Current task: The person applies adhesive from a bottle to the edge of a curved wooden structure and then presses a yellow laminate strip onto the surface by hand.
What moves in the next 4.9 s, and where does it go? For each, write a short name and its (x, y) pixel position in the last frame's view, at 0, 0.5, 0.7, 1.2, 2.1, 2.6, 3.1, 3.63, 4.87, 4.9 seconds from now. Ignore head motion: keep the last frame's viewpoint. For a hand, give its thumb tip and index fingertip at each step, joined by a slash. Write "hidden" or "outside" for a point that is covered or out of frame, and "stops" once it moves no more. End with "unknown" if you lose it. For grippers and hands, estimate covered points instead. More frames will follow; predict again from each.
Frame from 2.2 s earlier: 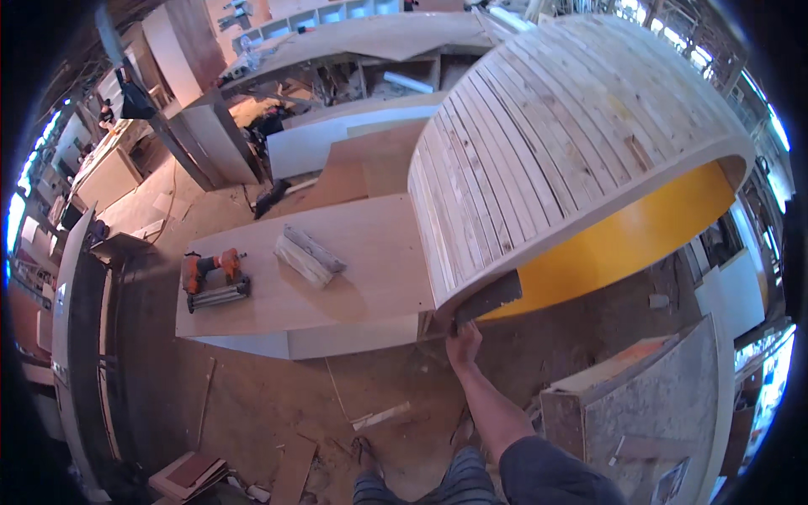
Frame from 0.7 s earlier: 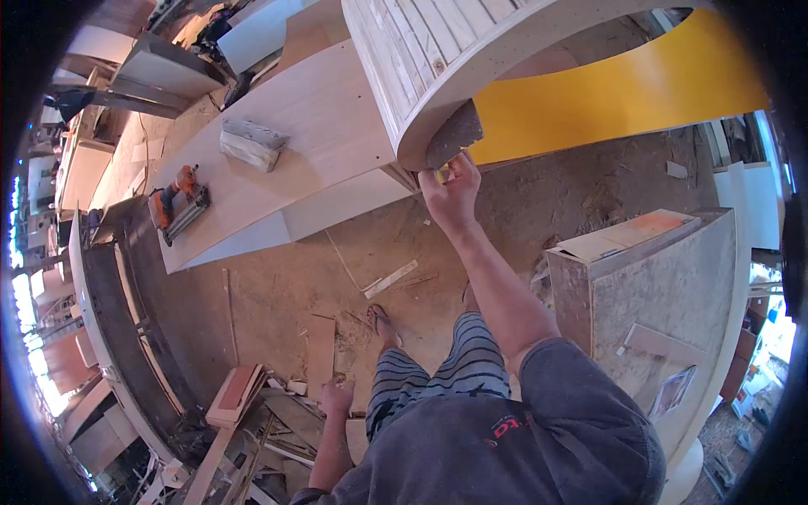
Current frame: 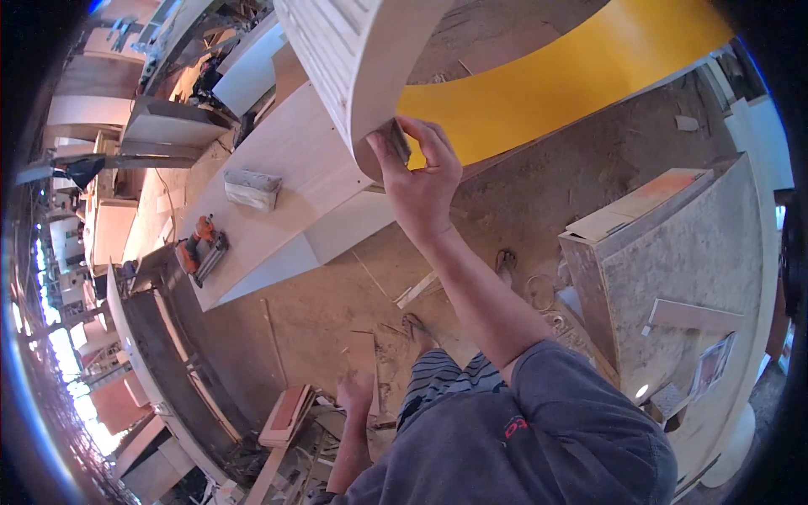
wide yellow laminate sheet: (555, 86) (518, 102) (487, 105) (457, 112) (432, 118) (440, 116) (433, 119) (440, 122) (554, 58) (554, 59)
left hand: (369, 374)/(352, 371) (383, 185)/(303, 139) (391, 177)/(325, 131) (359, 186)/(313, 145) (390, 196)/(368, 176) (383, 195)/(360, 174) (382, 192)/(363, 185) (389, 194)/(367, 175) (352, 160)/(349, 148) (353, 160)/(349, 146)
right hand: (374, 139)/(394, 119) (403, 172)/(391, 129) (406, 176)/(387, 137) (410, 201)/(398, 168) (395, 200)/(389, 173) (399, 204)/(373, 167) (402, 205)/(391, 176) (397, 196)/(393, 173) (442, 181)/(408, 135) (442, 179)/(409, 135)

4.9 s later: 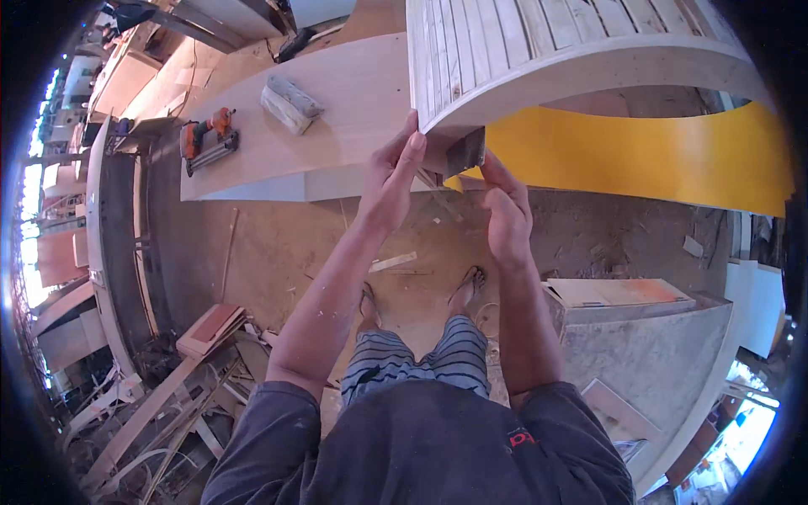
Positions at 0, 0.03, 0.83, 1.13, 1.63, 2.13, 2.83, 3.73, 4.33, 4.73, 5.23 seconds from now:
wide yellow laminate sheet: (631, 154) (630, 155) (629, 157) (625, 158) (628, 174) (516, 156) (498, 145) (480, 133) (449, 118) (437, 110) (432, 108)
left hand: (416, 135)/(412, 119) (417, 135)/(413, 118) (384, 131)/(417, 138) (399, 136)/(426, 144) (393, 162)/(420, 151) (356, 164)/(387, 149) (358, 177)/(385, 153) (415, 189)/(405, 161) (418, 189)/(407, 159) (411, 194)/(404, 166) (413, 196)/(408, 167)
right hand: (483, 196)/(474, 140) (484, 194)/(475, 140) (470, 188)/(455, 172) (481, 188)/(468, 179) (463, 196)/(471, 176) (443, 199)/(454, 173) (435, 194)/(442, 167) (428, 186)/(436, 166) (428, 194)/(439, 168) (434, 203)/(432, 160) (430, 196)/(429, 165)

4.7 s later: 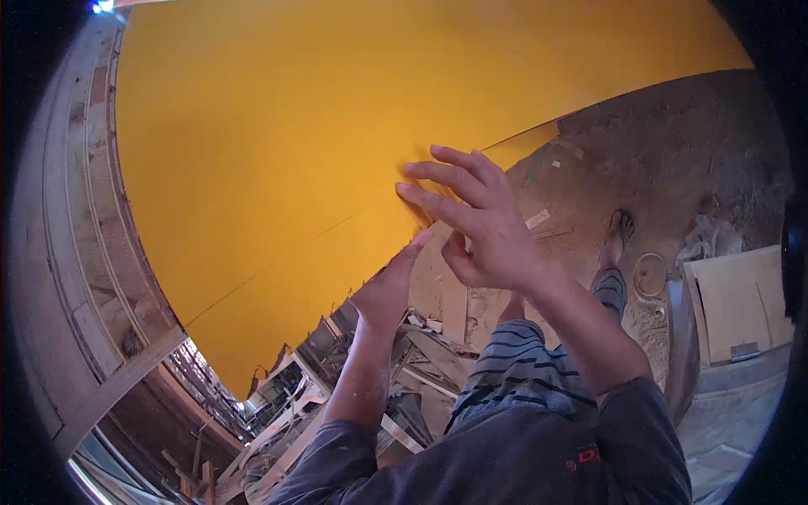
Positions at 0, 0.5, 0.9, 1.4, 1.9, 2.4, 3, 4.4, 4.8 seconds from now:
wide yellow laminate sheet: (379, 95) (368, 93) (392, 85) (391, 88) (406, 96) (448, 125) hidden hidden hidden
left hand: (420, 236)/(384, 208) (423, 237)/(389, 208) (417, 237)/(386, 213) (422, 233)/(390, 212) (422, 223)/(387, 201) (432, 221)/(396, 192) (430, 346)/(406, 321) (430, 359)/(406, 333) (424, 360)/(400, 331)
right hand: (459, 235)/(404, 189) (450, 225)/(412, 191) (468, 201)/(439, 171) (474, 197)/(436, 167) (461, 196)/(442, 171) (462, 194)/(439, 167) (477, 163)/(488, 155) (288, 285)/(254, 242) (239, 285)/(235, 258)

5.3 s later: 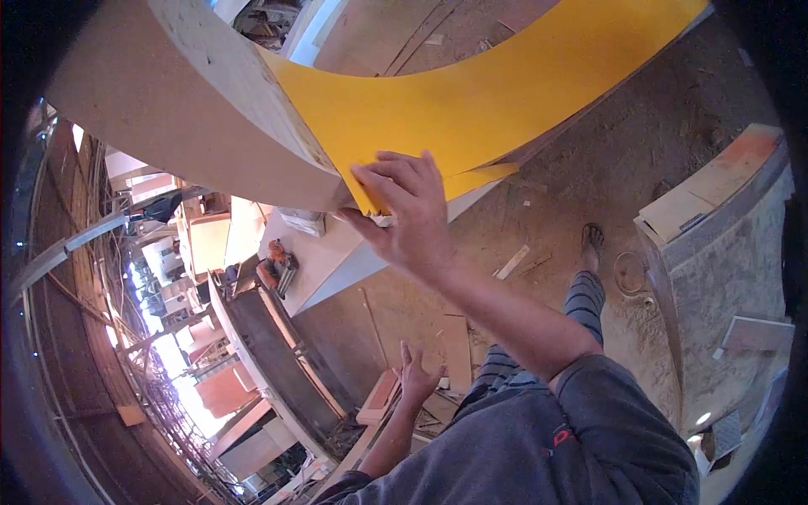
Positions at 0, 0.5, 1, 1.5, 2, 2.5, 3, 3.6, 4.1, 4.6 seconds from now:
wide yellow laminate sheet: (505, 101) outside stops
left hand: (443, 370)/(417, 346) (497, 374)/(480, 380) (453, 373)/(453, 370) (437, 419)/(443, 418) (392, 398)/(400, 396) (346, 359)/(352, 361) (246, 279)/(250, 282) (267, 177)/(268, 178) (276, 104)/(279, 108) (309, 34)/(311, 39)
right hand: (355, 217)/(363, 173) (561, 309)/(563, 298) (574, 316)/(581, 309) (520, 338)/(531, 329) (327, 340)/(342, 333) (254, 305)/(253, 298) (264, 259)/(268, 251) (213, 175)/(216, 173) (125, 116)/(120, 112) unknown

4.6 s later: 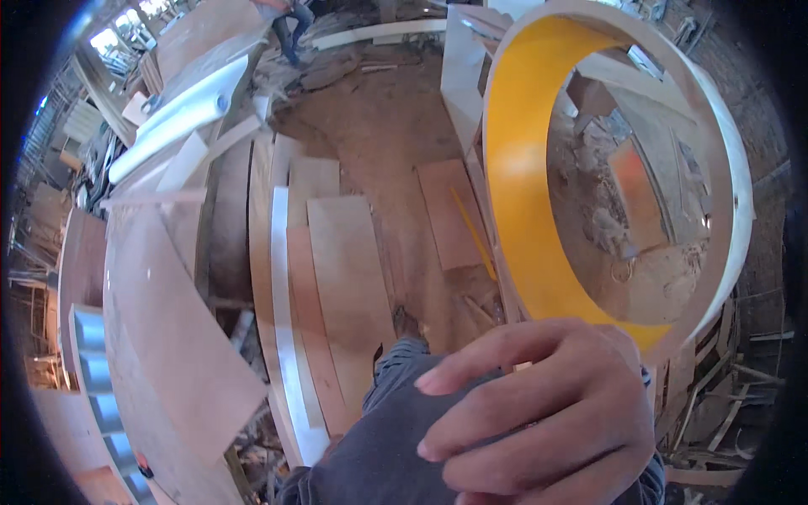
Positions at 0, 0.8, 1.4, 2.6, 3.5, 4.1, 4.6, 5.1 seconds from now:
narrow yellow laminate strip with dark back: hidden (479, 28) (479, 28) outside hidden hidden hidden hidden
left hand: (348, 412)/(347, 417) (329, 210)/(328, 222) (292, 71)/(290, 76) outside (438, 16)/(434, 18) (492, 17)/(490, 17) (508, 21)/(505, 22) (529, 11)/(528, 13)
right hand: outside (429, 86)/(428, 86) (454, 21)/(458, 20) outside (491, 9)/(494, 12) (545, 40)/(546, 43) (570, 7)/(571, 8) outside

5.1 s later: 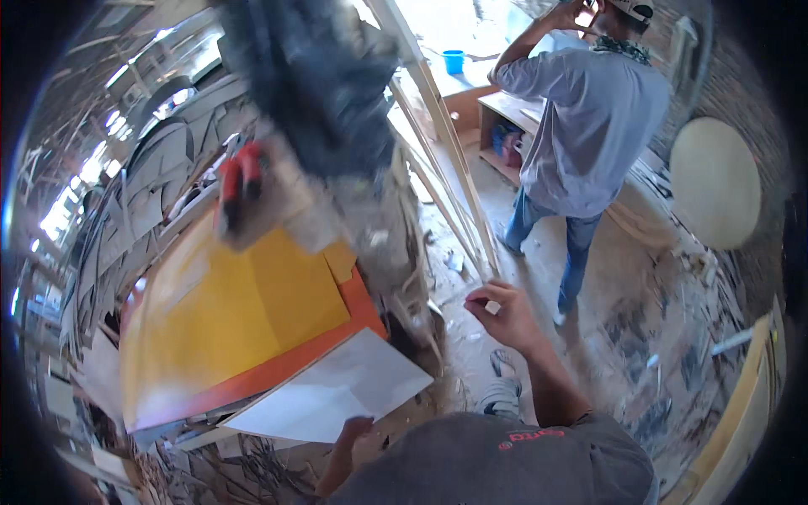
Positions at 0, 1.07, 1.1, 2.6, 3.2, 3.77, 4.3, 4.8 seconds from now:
left hand: (371, 420)/(371, 423) (493, 471)/(492, 472) (496, 472)/(494, 474) outside outside unknown
right hand: (468, 308)/(469, 303) (319, 127)/(316, 119) (323, 128)/(319, 120) outside (231, 466)/(231, 459) (198, 498)/(199, 494) outside outside

